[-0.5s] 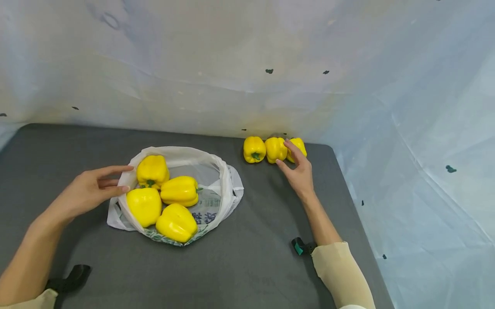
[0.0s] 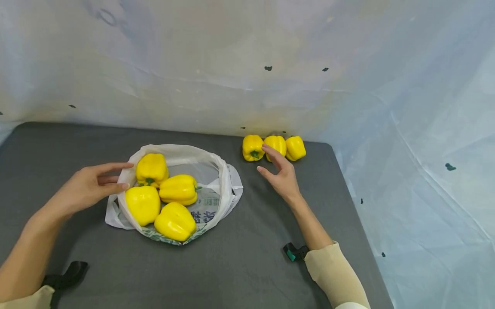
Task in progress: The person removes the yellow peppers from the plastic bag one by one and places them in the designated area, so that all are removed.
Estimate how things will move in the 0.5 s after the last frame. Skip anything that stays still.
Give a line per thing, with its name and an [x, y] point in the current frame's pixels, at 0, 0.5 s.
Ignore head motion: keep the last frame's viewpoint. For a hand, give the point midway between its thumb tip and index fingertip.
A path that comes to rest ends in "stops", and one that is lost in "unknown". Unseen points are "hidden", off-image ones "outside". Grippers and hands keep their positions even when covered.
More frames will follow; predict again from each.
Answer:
right hand: [257, 159] [237, 167]

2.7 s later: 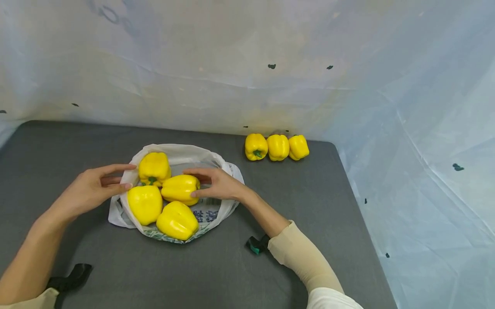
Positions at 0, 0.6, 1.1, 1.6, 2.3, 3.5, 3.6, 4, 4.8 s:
yellow bell pepper: [181, 190] [182, 189] [188, 185] [200, 173] [221, 161] [252, 171] [254, 172] [259, 173] [263, 170]
right hand: [183, 184] [184, 185] [191, 180] [204, 170] [226, 158] [257, 169] [258, 170] [263, 171] [267, 167]

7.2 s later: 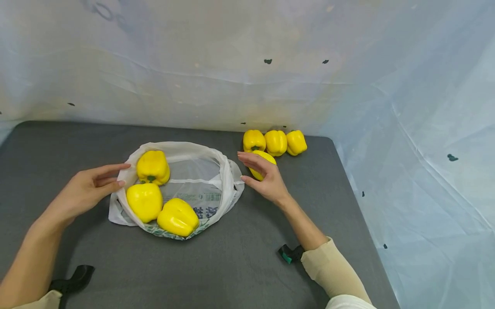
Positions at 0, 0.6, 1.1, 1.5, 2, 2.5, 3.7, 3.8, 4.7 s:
yellow bell pepper: [178, 217] [178, 217] [178, 217] [178, 217] [178, 217] [178, 217] [181, 213] [183, 211] [196, 198]
right hand: [238, 168] [223, 182] [211, 192] [201, 200] [189, 208] [179, 214] [181, 211] [183, 210] [197, 195]

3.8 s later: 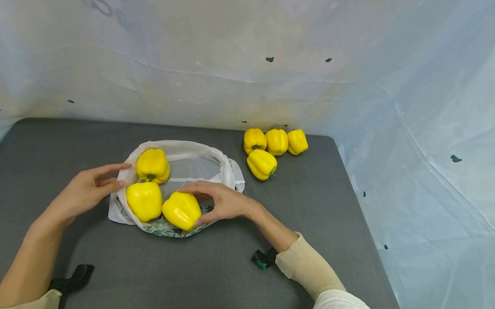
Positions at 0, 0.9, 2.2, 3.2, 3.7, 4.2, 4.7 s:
yellow bell pepper: [183, 210] [196, 197] [224, 182] [250, 171] [262, 167] [276, 161] [286, 158]
right hand: [183, 209] [197, 194] [227, 180] [252, 169] [265, 164] [279, 159] [289, 157]

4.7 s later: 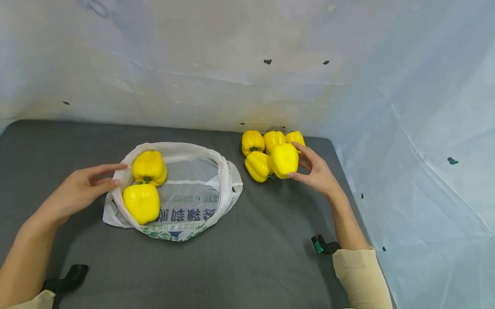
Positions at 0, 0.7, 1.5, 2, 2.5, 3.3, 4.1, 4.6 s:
right hand: [287, 159] [292, 160] [290, 165] [290, 166] [288, 167] [289, 164] [276, 155] [247, 158]

